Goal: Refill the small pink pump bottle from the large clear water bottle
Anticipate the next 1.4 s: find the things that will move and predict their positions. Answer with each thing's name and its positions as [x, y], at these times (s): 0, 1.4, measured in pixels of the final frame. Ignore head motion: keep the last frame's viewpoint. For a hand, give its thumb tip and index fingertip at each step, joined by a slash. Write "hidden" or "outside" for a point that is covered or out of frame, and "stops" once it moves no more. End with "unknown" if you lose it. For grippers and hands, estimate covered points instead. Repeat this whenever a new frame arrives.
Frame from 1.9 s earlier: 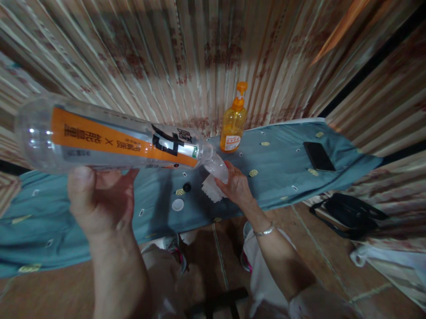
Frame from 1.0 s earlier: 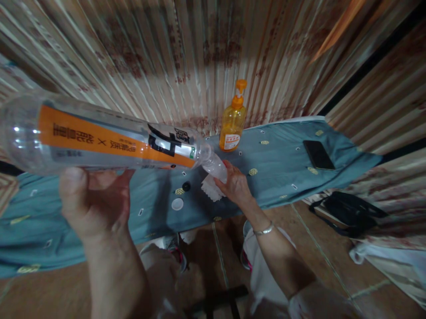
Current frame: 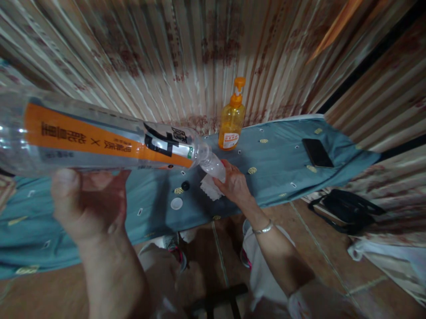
left hand: [91, 167]/[54, 125] [73, 172]/[40, 122]

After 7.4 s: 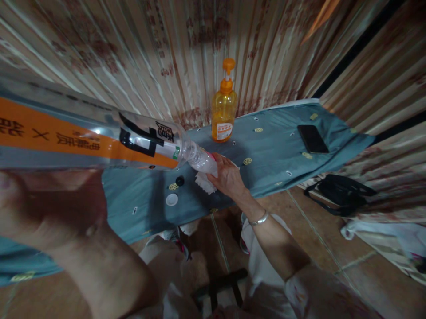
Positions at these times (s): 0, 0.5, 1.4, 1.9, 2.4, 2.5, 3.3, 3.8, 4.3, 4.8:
large clear water bottle with orange label: hidden hidden [111, 141] [146, 151] [156, 163] [152, 165] [136, 166] stops
small clear bottle with pink label: [204, 161] [204, 161] [207, 157] [207, 153] [212, 154] [212, 154] [215, 153] [213, 154] [212, 155] [203, 156]
right hand: [205, 172]/[208, 155] [205, 172]/[208, 155] [207, 169]/[212, 152] [208, 166]/[215, 151] [211, 166]/[216, 150] [211, 166]/[216, 151] [213, 166]/[217, 152] [212, 166]/[217, 151] [213, 166]/[218, 155] [229, 155]/[226, 153]

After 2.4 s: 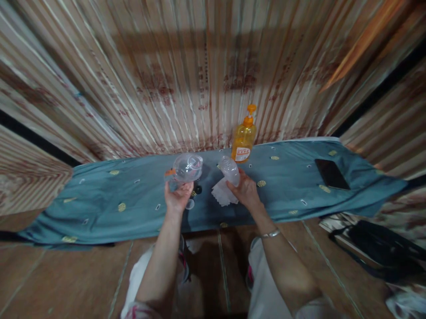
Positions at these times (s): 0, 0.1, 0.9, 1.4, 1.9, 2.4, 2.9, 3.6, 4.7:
large clear water bottle with orange label: [184, 170] [181, 171] [169, 170] stops
small clear bottle with pink label: [230, 171] [230, 171] [232, 170] [231, 171] [230, 171] [223, 170] [215, 176] [209, 180] hidden
white tissue: [224, 192] [224, 192] [224, 192] [224, 192] [224, 192] [224, 192] [231, 188] [230, 189] [224, 188]
left hand: [168, 180]/[180, 176] [170, 183]/[182, 178] [174, 188]/[184, 179] [215, 188]/[205, 179] [242, 189]/[225, 172] [238, 180]/[224, 172] [228, 191]/[215, 178] [222, 196]/[209, 182] unknown
right hand: [227, 181]/[234, 168] [228, 181]/[234, 169] [229, 181]/[235, 170] [229, 181]/[235, 169] [230, 181]/[235, 172] [245, 174]/[243, 172] [241, 185]/[242, 181] [232, 184]/[231, 186] [228, 188]/[225, 183]

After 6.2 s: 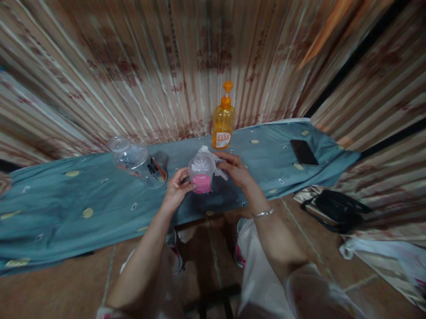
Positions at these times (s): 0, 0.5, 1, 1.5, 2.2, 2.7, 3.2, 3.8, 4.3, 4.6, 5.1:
small clear bottle with pink label: [201, 175] [199, 172] [205, 171] [207, 171] [202, 175] [202, 174] [201, 174] [170, 180] [165, 180] [170, 179] [188, 177]
white tissue: [214, 162] [210, 161] [206, 154] [199, 150] [205, 153] [219, 179] [217, 178] stops
small black bottle cap: [178, 182] [178, 182] [178, 182] [178, 182] [178, 182] [178, 182] hidden hidden hidden [190, 168] [169, 161]
left hand: [196, 184]/[190, 171] [206, 186]/[189, 167] [214, 184]/[200, 163] [215, 186]/[200, 164] [202, 183]/[198, 169] unknown
right hand: [214, 166]/[208, 158] [209, 164]/[203, 158] [212, 159]/[206, 157] [209, 156]/[200, 154] [212, 159]/[207, 155] [216, 173]/[212, 174] [217, 172]/[211, 168] [193, 184]/[187, 173] unknown

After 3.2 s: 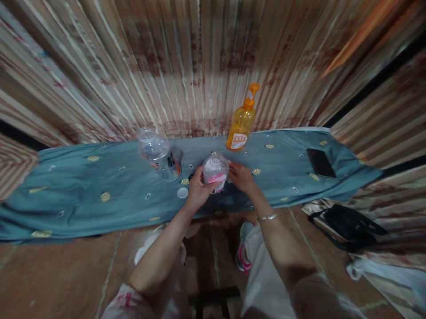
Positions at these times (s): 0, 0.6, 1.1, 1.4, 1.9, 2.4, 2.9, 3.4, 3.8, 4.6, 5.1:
small clear bottle with pink label: [216, 172] [187, 174] [182, 173] [186, 173] [203, 173] stops
small black bottle cap: hidden hidden hidden [204, 165] [192, 155] [194, 159] [195, 157] [190, 158] [193, 158] stops
left hand: [222, 180]/[211, 170] [197, 182]/[181, 173] [191, 181]/[177, 171] [195, 181]/[182, 172] [209, 181]/[198, 172] [211, 183]/[202, 171] [212, 182]/[203, 171] unknown
right hand: [229, 172]/[224, 167] [205, 180]/[200, 170] unknown

